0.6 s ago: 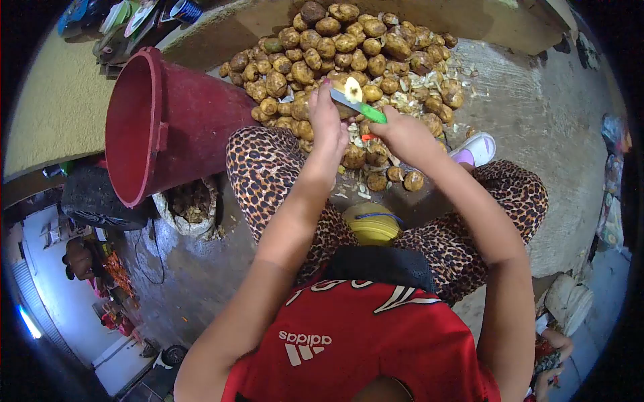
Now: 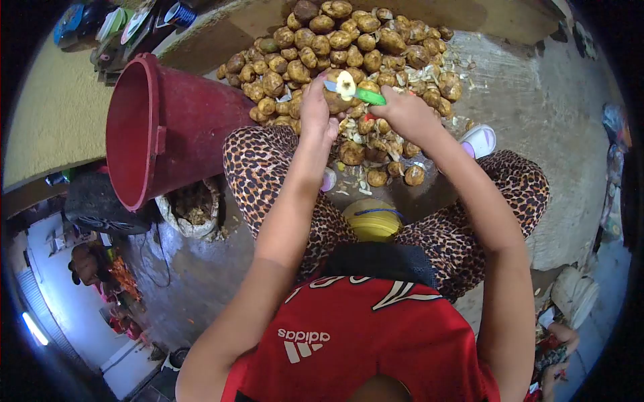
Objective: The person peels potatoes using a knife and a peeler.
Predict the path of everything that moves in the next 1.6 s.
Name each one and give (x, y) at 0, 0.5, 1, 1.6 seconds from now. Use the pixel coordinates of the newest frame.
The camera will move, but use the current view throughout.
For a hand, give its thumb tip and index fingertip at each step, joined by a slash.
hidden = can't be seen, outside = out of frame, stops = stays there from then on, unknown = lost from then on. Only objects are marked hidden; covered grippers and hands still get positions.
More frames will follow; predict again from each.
orange peeler: (370, 117) (376, 145) (382, 120) (383, 141)
right hand: (385, 117)/(377, 112) (373, 141)/(384, 133) (392, 120)/(390, 115) (383, 139)/(386, 128)

